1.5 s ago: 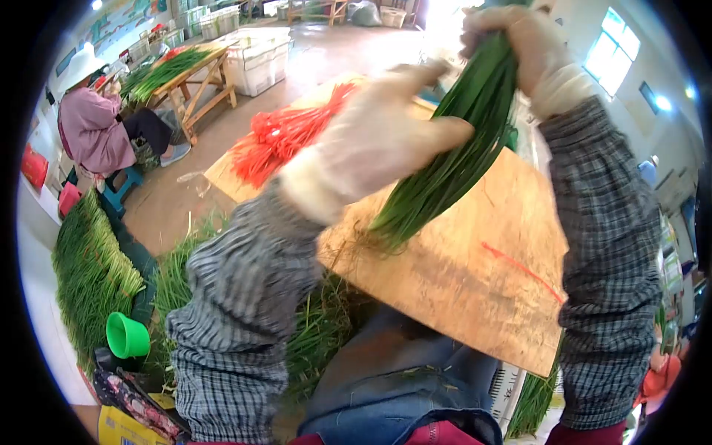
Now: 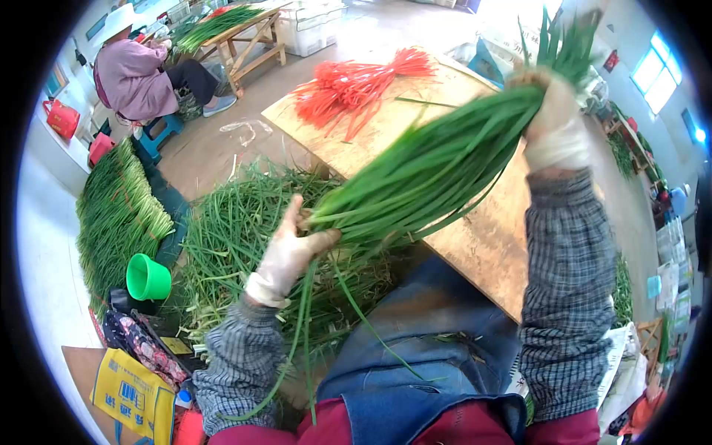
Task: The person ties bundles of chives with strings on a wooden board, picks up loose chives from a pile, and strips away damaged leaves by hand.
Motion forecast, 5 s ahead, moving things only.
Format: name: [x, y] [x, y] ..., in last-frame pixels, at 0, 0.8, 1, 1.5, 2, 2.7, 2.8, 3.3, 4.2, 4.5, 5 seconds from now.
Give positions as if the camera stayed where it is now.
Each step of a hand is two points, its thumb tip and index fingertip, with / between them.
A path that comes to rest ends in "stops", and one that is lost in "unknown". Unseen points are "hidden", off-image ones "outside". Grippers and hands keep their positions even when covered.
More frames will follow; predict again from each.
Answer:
bunch of green chives: [436, 165] [474, 223] [474, 225] [475, 229] [479, 227] [467, 239] [467, 238] [462, 236] [472, 240] [479, 238] [481, 239]
left hand: [335, 236]/[299, 200] [277, 244]/[280, 245] [226, 271]/[212, 255] [330, 253]/[335, 251] [395, 211]/[368, 190] [267, 253]/[262, 231] [373, 227]/[373, 196] [285, 230]/[286, 224] [228, 257]/[224, 253] [394, 245]/[393, 240] [408, 253]/[408, 246]
right hand: [530, 73]/[513, 72] [560, 171]/[552, 165] [561, 173]/[555, 169] [564, 180]/[557, 177] [562, 181]/[557, 176] [551, 179]/[545, 177] [553, 180]/[547, 175] [543, 173]/[539, 175] [556, 182]/[551, 181] [555, 180]/[554, 183] [555, 182]/[555, 188]

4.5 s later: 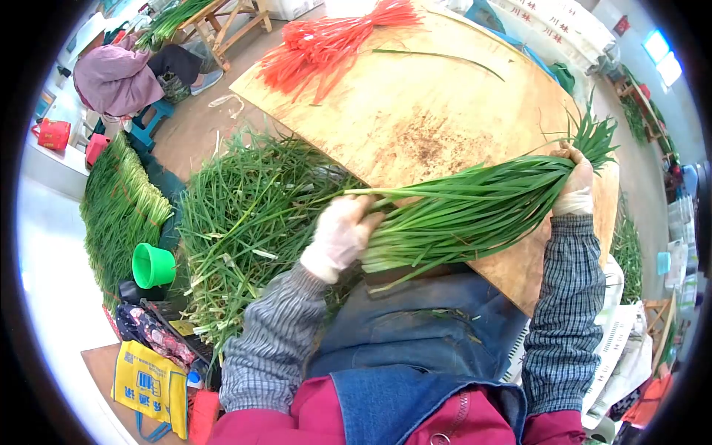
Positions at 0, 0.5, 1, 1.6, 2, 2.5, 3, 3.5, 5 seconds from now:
bunch of green chives: [473, 209] [475, 211] [462, 214] [468, 214] [415, 190] [432, 188] [435, 188] [429, 197] [438, 189]
left hand: [372, 218]/[372, 212] [386, 229]/[386, 220] [295, 204]/[301, 209] [376, 226]/[375, 219] [267, 184]/[266, 196] [367, 249]/[369, 236] [225, 262]/[217, 254] [330, 231]/[338, 220] [212, 255]/[209, 257]
right hand: [566, 142]/[565, 146] [567, 145]/[567, 152] [559, 143]/[556, 144] [562, 152]/[560, 158] [515, 145]/[513, 143] [528, 134]/[526, 136] [541, 137]/[534, 136] [528, 151]/[523, 149] [545, 154]/[537, 149]

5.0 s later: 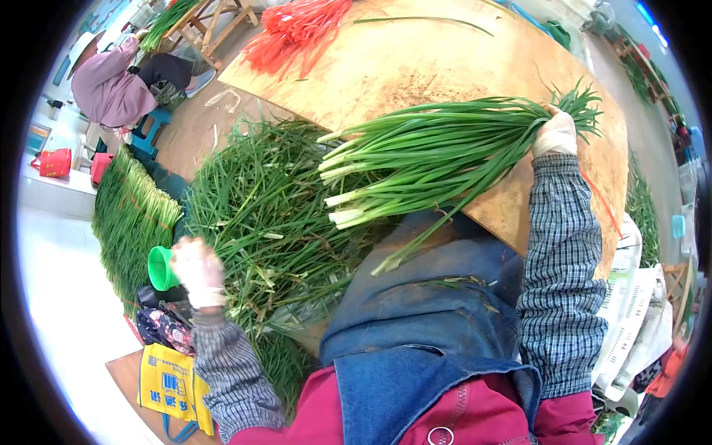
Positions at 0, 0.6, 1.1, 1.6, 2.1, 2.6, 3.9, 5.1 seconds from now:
left hand: [215, 240]/[212, 242] [357, 194]/[358, 187] [265, 265]/[259, 259] [256, 273]/[254, 270] [399, 218]/[385, 219] [217, 214]/[223, 216] [355, 192]/[345, 190] [213, 220]/[213, 232]

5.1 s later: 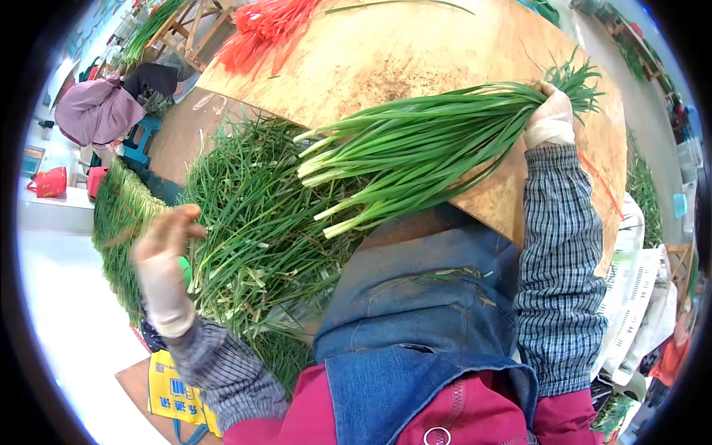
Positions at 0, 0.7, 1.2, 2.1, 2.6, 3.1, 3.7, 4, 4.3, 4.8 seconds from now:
bunch of green chives: [428, 142] [426, 138] [428, 140] [433, 150] [438, 148] [437, 154] [438, 154] [432, 156] [437, 154] [440, 158]
left hand: [186, 231]/[188, 242] [222, 252]/[221, 258] [327, 204]/[349, 201] [355, 202]/[356, 199] [250, 202]/[243, 204] [370, 243]/[373, 246] [371, 242]/[373, 230] [365, 240]/[368, 234] [383, 236]/[383, 230] [348, 229]/[344, 230]
right hand: [538, 80]/[530, 81] [534, 80]/[528, 74] [533, 96]/[522, 88] [543, 86]/[528, 80] [549, 80]/[537, 80] [550, 83]/[544, 83] [550, 89]/[544, 85] [543, 85]/[537, 80] [549, 84]/[542, 79] [550, 87]/[539, 84]

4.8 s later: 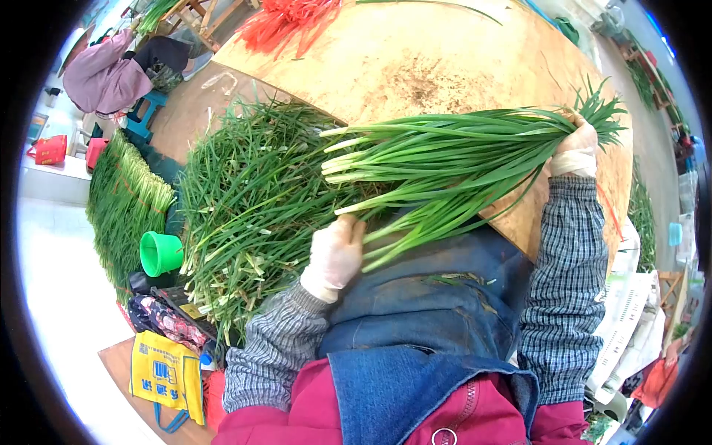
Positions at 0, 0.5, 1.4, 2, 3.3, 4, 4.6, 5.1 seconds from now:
left hand: [362, 225]/[357, 226] [334, 208]/[326, 194] [209, 226]/[205, 221] [373, 190]/[372, 182] [197, 253]/[193, 246] [353, 190]/[354, 178] [232, 234]/[231, 233] [360, 148]/[359, 133]

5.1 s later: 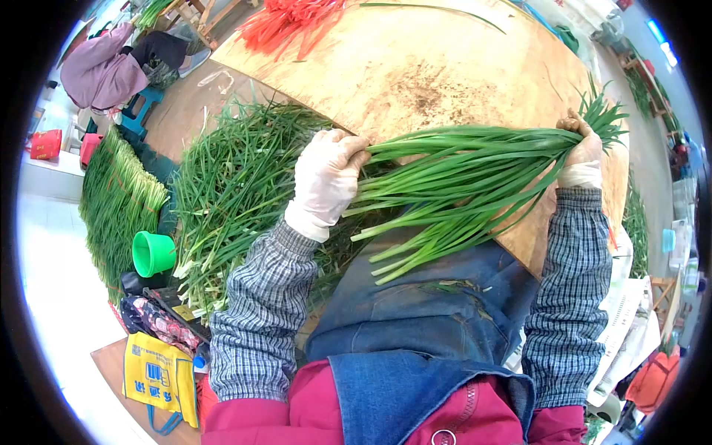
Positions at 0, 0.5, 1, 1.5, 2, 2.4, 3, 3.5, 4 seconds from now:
bunch of green chives: [465, 180] [468, 182] [472, 181] [464, 155] [463, 136] [466, 143] [469, 143] stops
left hand: [363, 157]/[363, 142] [230, 225]/[229, 221] [371, 206]/[369, 187] [337, 233]/[343, 234] [328, 199]/[334, 193] [364, 196]/[357, 178] [460, 267]/[458, 264] [464, 269]/[461, 273] [266, 272]/[272, 269]
right hand: [574, 109]/[575, 120] [571, 109]/[575, 121] [576, 96]/[569, 95] [541, 48]/[532, 49] [605, 48]/[598, 47] [475, 248]/[469, 240] [482, 250]/[472, 237] [484, 249]/[478, 240] [486, 255]/[475, 240]

